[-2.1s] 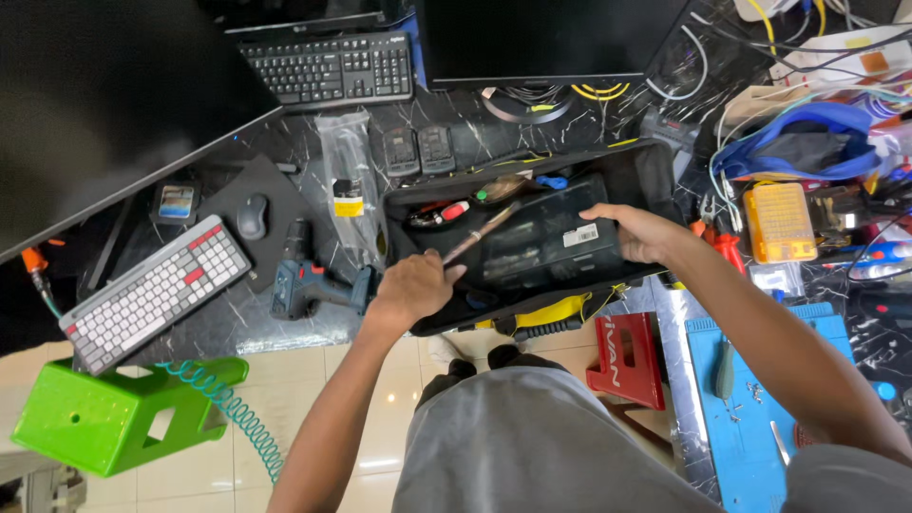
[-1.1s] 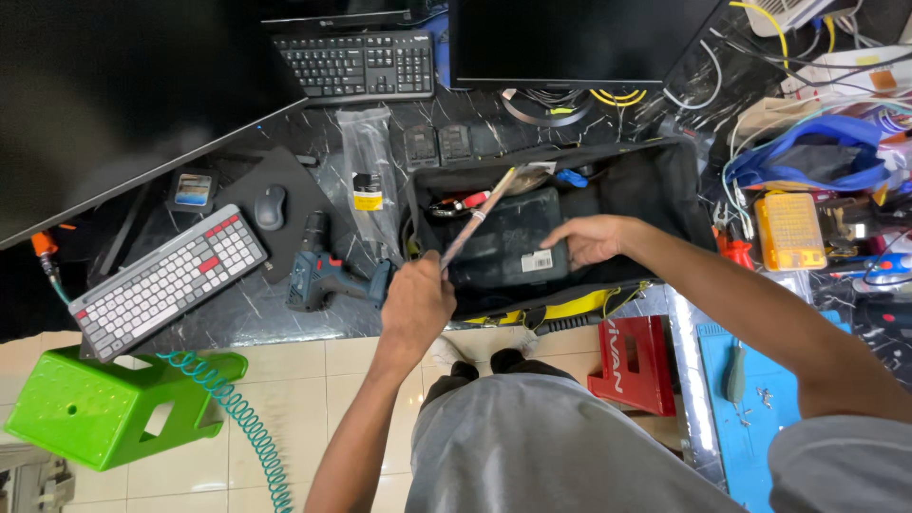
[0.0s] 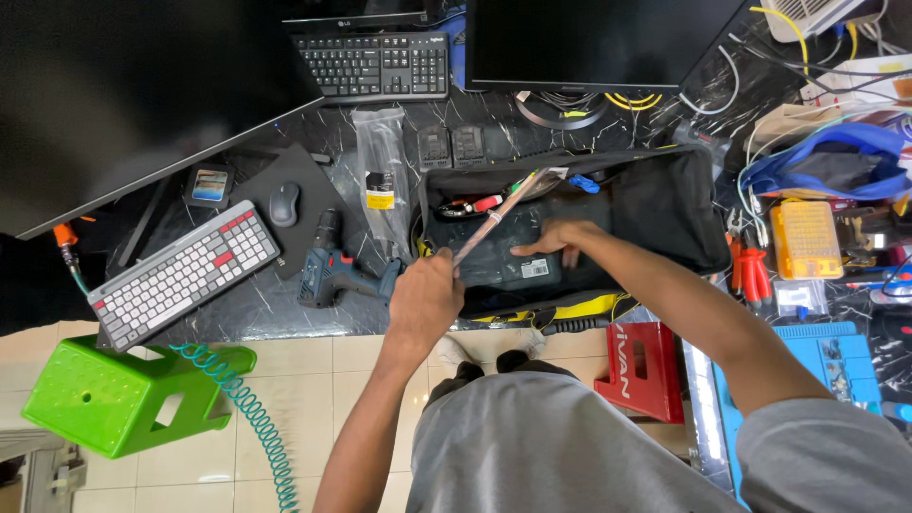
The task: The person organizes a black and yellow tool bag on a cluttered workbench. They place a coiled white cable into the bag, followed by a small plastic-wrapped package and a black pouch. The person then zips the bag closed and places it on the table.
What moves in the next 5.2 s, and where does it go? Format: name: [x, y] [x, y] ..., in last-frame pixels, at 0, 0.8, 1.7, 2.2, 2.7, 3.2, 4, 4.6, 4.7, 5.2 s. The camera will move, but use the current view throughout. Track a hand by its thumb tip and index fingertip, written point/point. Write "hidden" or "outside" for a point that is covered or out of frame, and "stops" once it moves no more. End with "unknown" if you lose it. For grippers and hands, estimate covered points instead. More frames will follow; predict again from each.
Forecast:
black plastic case with white label: [502, 255] [535, 222] [535, 222] [535, 222] [535, 222] [535, 222] [535, 222] [510, 247] [509, 241] [502, 244]
long thin tool with green and yellow tip: [494, 218] [539, 243] [512, 206] [505, 213] [506, 216] [524, 218] [522, 217] stops
left hand: [455, 286]/[448, 286] [533, 264]/[508, 251] [459, 176]/[476, 173] [465, 177]/[474, 174] [460, 182]/[469, 176] [461, 184]/[472, 175] stops
right hand: [512, 263]/[546, 248] [556, 258]/[545, 256] [509, 213]/[512, 208] [496, 224]/[495, 221] [499, 221]/[499, 223] [536, 225]/[529, 227] [494, 233]/[493, 217] [534, 247]/[554, 246] [516, 239]/[545, 244] [529, 270]/[544, 228]

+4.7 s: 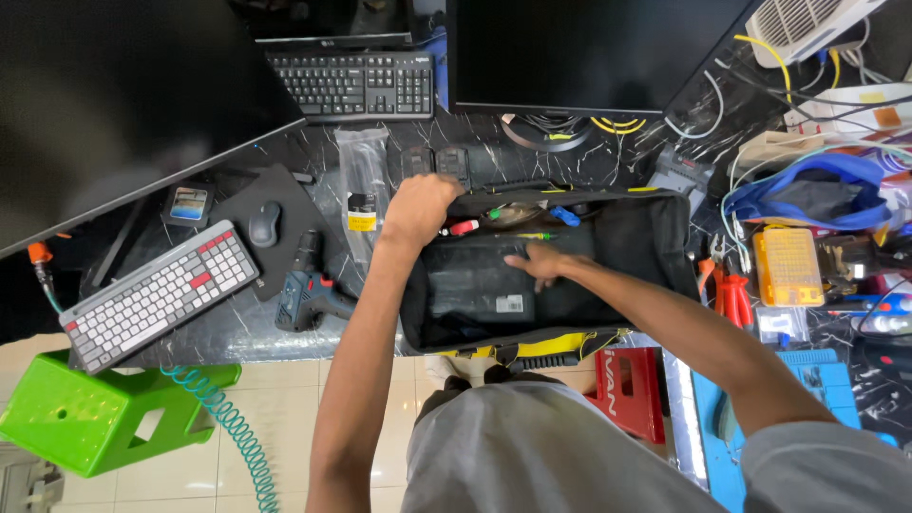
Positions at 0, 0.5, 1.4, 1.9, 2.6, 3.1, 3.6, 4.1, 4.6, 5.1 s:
black and yellow tool bag: [546, 274] [545, 273] [548, 275] [521, 276] stops
left hand: [441, 205]/[461, 205] [442, 208]/[455, 207] [451, 205]/[457, 213] [485, 225]/[489, 190] [548, 300]/[550, 245] [547, 301]/[548, 246] [548, 312]/[548, 305] [549, 321]/[544, 302] [535, 319]/[552, 298] [526, 317]/[545, 296]
right hand: [497, 265]/[528, 268] [509, 297]/[526, 252] [536, 295]/[523, 241] [540, 290]/[535, 259] [606, 296]/[601, 262] [628, 342]/[617, 288] [609, 314]/[612, 282] [608, 258]/[597, 263] [618, 313]/[610, 287] [630, 324]/[624, 281]

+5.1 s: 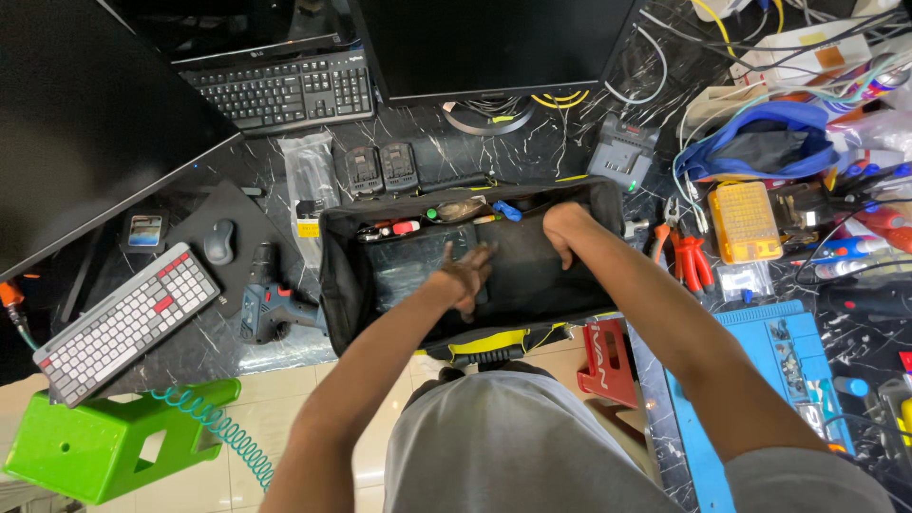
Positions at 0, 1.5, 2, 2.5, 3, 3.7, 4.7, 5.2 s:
black plastic case with white label: [419, 271] [438, 272] [441, 275] [460, 310] [460, 310] hidden hidden hidden
left hand: [475, 301]/[495, 278] [436, 296]/[437, 230] [448, 300]/[426, 247] [527, 275]/[504, 263] outside outside outside outside
right hand: [579, 297]/[576, 254] [469, 280]/[481, 259] [469, 279]/[482, 255] [550, 352]/[571, 318] outside outside outside outside

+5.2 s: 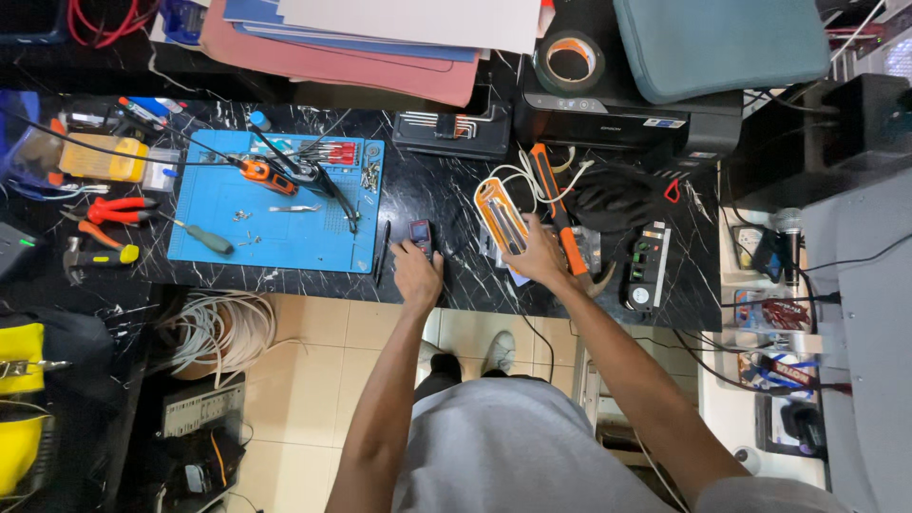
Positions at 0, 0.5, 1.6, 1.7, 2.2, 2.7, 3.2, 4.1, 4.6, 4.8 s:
utility knife in orange blister pack: [503, 224] [464, 213] [456, 217] [453, 212] [468, 226] [457, 225] stops
orange and black claw hammer: [560, 219] [560, 219] [560, 219] [560, 219] [560, 219] [560, 219] [558, 219] [578, 224] [576, 236] [588, 240]
left hand: [440, 258]/[410, 246] [460, 206]/[462, 204] [465, 209]/[456, 215] [489, 224]/[454, 221] [503, 246]/[468, 246] [484, 242]/[438, 222] [527, 258]/[509, 213] [556, 262]/[551, 216] [546, 199]/[542, 198] [511, 171]/[511, 196]
right hand: [493, 263]/[518, 220] [444, 257]/[480, 217] [447, 263]/[458, 256] [446, 263]/[458, 256] [461, 275]/[473, 276] [490, 287]/[499, 271] [552, 251]/[574, 225] [563, 247]/[593, 226] [557, 248]/[587, 230] [567, 253]/[595, 241]

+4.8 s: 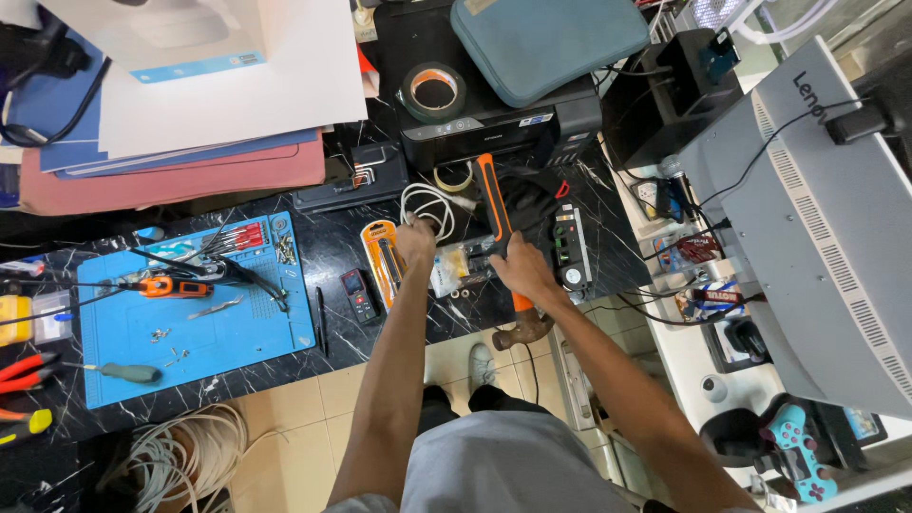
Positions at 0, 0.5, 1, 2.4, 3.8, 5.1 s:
orange and black claw hammer: [506, 245] [510, 230] [501, 222] stops
coiled white cable: [428, 211] [423, 212] [433, 216] [277, 362] outside [221, 464]
left hand: [413, 205]/[423, 226] [434, 219]/[416, 204] [430, 219]/[391, 197] [216, 380]/[264, 395] outside [111, 511]/[169, 506]
right hand: [491, 264]/[513, 243] [494, 248]/[520, 227] [488, 237]/[513, 215] [248, 361]/[257, 342] outside [184, 492]/[198, 461]

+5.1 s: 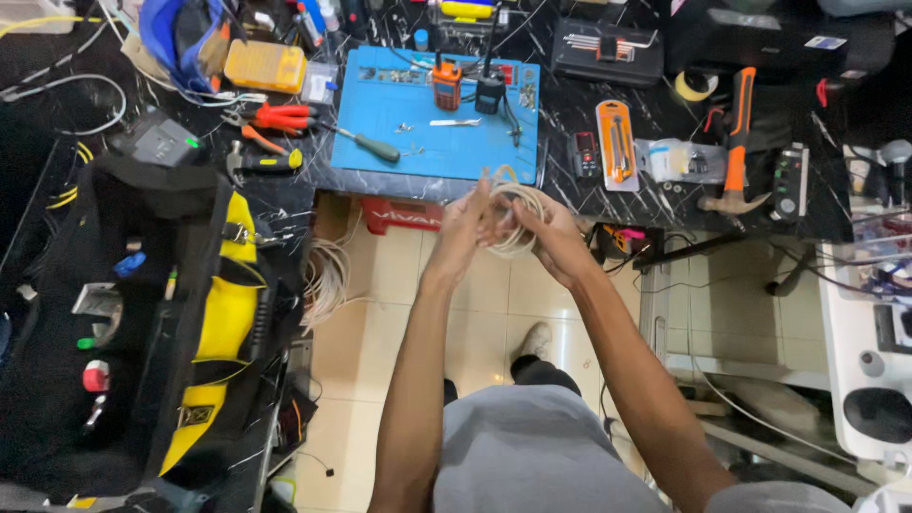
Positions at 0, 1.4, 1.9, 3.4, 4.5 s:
coiled white cable: [510, 217] [708, 183] [664, 165] [624, 159] [407, 226]
roll of beige masking tape: [695, 84] [695, 84] [695, 84] [686, 105] [442, 205]
left hand: [486, 185]/[513, 208] [694, 184]/[695, 184] [652, 137]/[647, 163] [636, 136]/[620, 157] [395, 199]/[392, 218]
right hand: [513, 209]/[508, 200] [718, 162]/[720, 168] [691, 135]/[671, 144] [678, 101]/[689, 96] [454, 214]/[456, 219]

